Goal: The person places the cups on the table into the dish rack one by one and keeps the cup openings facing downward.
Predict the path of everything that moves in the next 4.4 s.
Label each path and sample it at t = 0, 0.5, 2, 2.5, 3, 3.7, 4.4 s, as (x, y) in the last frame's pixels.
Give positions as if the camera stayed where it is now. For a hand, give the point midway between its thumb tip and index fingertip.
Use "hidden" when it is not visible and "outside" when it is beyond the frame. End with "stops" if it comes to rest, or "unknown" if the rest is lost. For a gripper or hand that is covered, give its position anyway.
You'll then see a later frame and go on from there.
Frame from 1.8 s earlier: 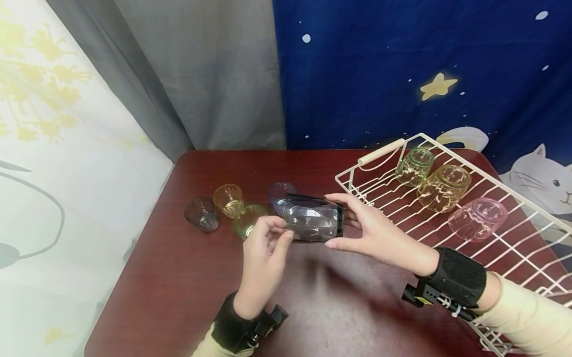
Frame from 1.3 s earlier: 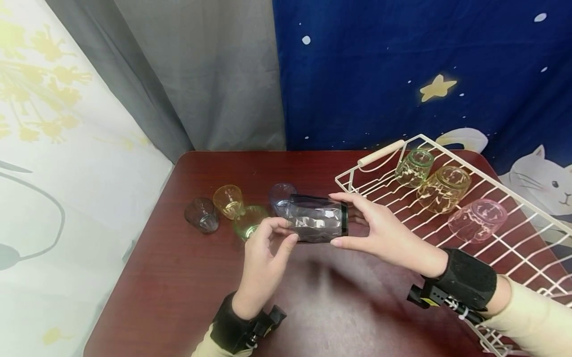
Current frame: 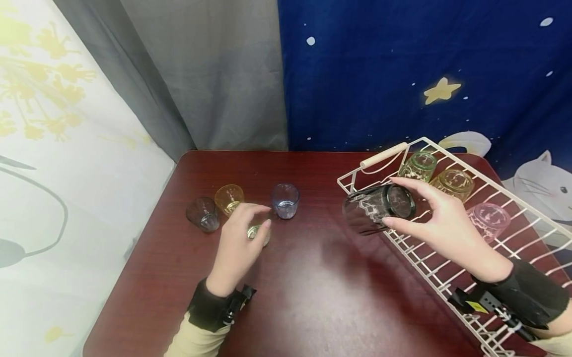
large dark gray cup: (378, 208) (428, 205) hidden hidden (538, 251) (528, 254) (528, 254)
left hand: (273, 216) (243, 210) (213, 215) stops
right hand: (391, 199) (442, 196) unknown

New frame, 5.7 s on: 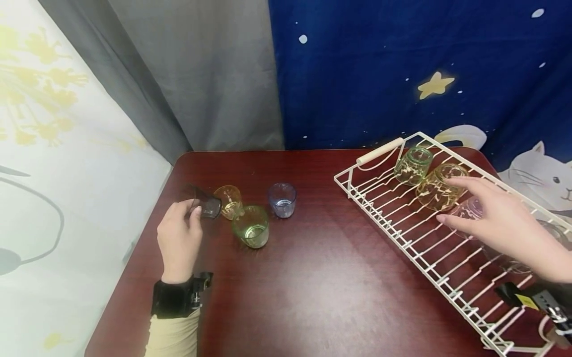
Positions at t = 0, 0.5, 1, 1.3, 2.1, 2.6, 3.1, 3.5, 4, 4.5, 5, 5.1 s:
small dark gray cup: (202, 203) (221, 202) (244, 203) (257, 206) (299, 215) (304, 215) (307, 212) (314, 200) (344, 170) (365, 163) (376, 169) (376, 171)
left hand: (202, 206) (214, 207) (235, 211) (249, 214) (289, 224) (296, 225) (295, 224) (292, 218) (280, 219) (269, 224) (266, 228) (266, 230)
right hand: (445, 200) (401, 195) (366, 195) (351, 201) (323, 214) (320, 218) (323, 212) (331, 196) (356, 165) (373, 157) (381, 163) (381, 165)

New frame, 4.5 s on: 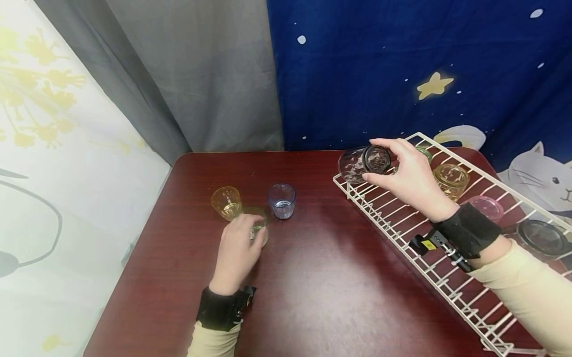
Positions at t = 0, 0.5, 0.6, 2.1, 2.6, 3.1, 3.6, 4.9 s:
small dark gray cup: (364, 164) (375, 170) (375, 172) (370, 186) stops
large green cup: (254, 224) (254, 224) (254, 224) (254, 224) (250, 226) (253, 221) (265, 212) (297, 212)
left hand: (268, 225) (265, 229) (265, 231) (265, 236) (262, 234) (256, 221) (253, 214) (285, 219)
right hand: (372, 158) (380, 163) (380, 165) (376, 178) (376, 178) (372, 168) (347, 174) (322, 211)

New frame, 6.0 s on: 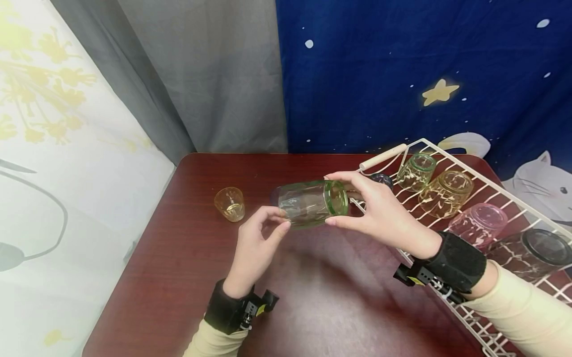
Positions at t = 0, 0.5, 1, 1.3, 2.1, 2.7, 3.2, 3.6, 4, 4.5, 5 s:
large green cup: (313, 203) (333, 190) (358, 182) (374, 180) (399, 191) (410, 194) (412, 199) (411, 203) (409, 206) stops
left hand: (294, 220) (284, 216) (257, 206) (250, 205) (247, 208) (247, 207) (246, 207) stops
right hand: (333, 198) (346, 179) (369, 171) (384, 169) (403, 178) (413, 181) (416, 187) (416, 191) (412, 194) (409, 198) (407, 198)

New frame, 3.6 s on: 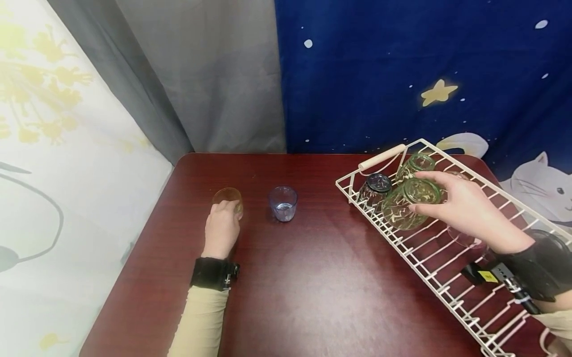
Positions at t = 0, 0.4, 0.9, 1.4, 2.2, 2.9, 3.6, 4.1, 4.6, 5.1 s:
small yellow cup: (228, 202) (228, 202) (228, 202) (229, 203) (236, 197) (290, 196) (316, 207) (326, 205) (332, 202) (344, 198)
left hand: (241, 208) (240, 207) (240, 207) (240, 208) (244, 199) (284, 204) (307, 217) (314, 216) (316, 217) (305, 211)
right hand: (415, 191) (411, 195) (408, 198) (406, 198) (396, 173) (337, 193) (328, 207) (337, 204) (341, 197) (351, 190)

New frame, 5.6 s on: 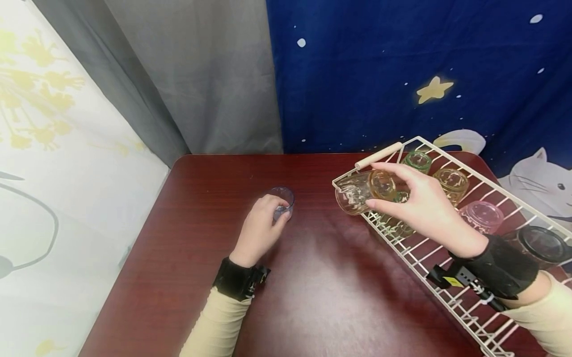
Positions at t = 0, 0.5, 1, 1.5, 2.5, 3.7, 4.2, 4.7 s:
small yellow cup: (365, 191) (397, 190) (427, 198) (444, 215) (439, 246) (433, 244) stops
small blue cup: (282, 201) (282, 201) (282, 201) (282, 201) (282, 201) (277, 201) (319, 203) (340, 214)
left hand: (293, 210) (291, 209) (292, 211) (293, 211) (289, 211) (283, 205) (310, 208) (326, 221)
right hand: (374, 183) (407, 180) (439, 187) (455, 207) (437, 238) (422, 200) (374, 202) (353, 212)

